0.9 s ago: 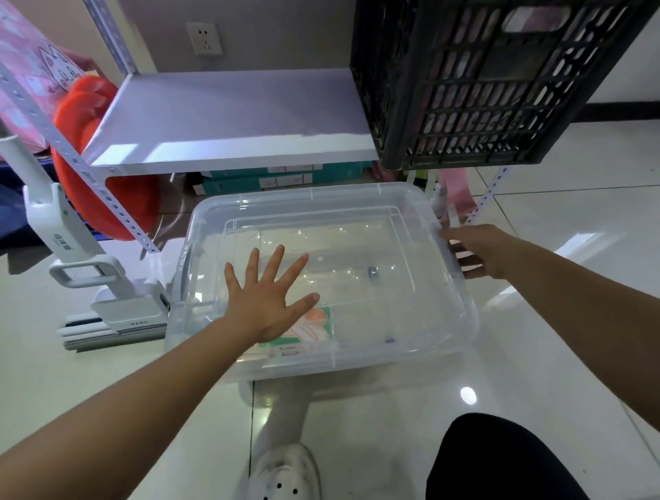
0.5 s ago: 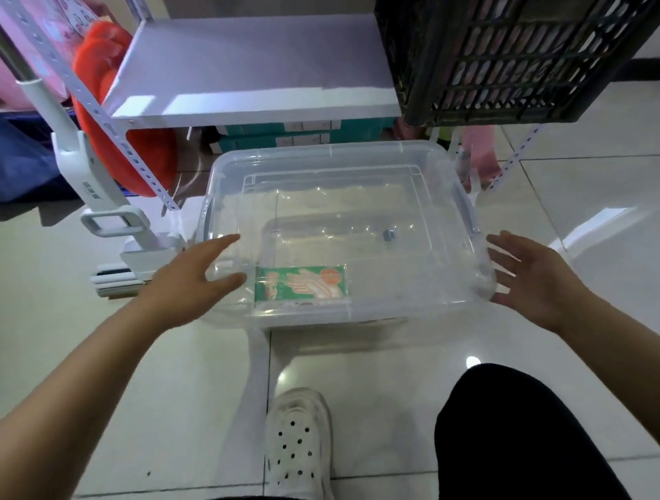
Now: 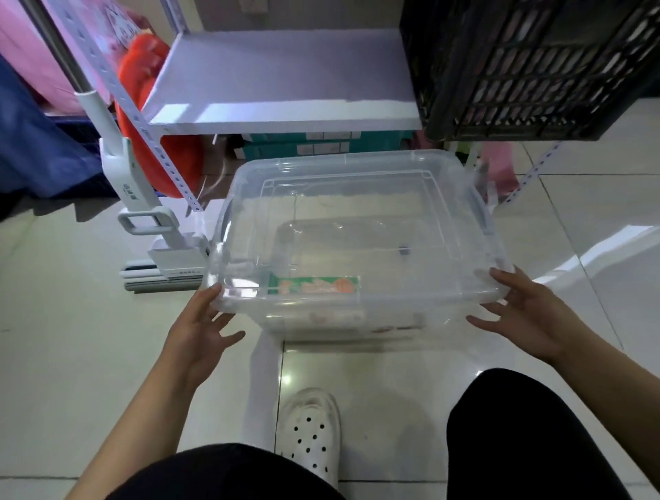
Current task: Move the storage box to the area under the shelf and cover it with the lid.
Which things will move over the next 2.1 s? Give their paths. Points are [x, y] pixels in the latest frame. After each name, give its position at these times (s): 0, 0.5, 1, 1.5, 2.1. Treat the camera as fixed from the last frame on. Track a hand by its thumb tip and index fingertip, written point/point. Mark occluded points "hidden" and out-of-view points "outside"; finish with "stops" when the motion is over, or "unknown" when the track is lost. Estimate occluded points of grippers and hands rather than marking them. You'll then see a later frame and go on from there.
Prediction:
clear plastic storage box with lid: [356, 247] [323, 181] [314, 39] [302, 7] outside
left hand: [222, 289]/[228, 278] [65, 250]/[94, 229] [111, 91]/[125, 89] [152, 114]/[144, 84] outside
right hand: [490, 275]/[487, 260] [533, 201]/[513, 157] [459, 76]/[478, 7] [432, 91]/[427, 65] outside

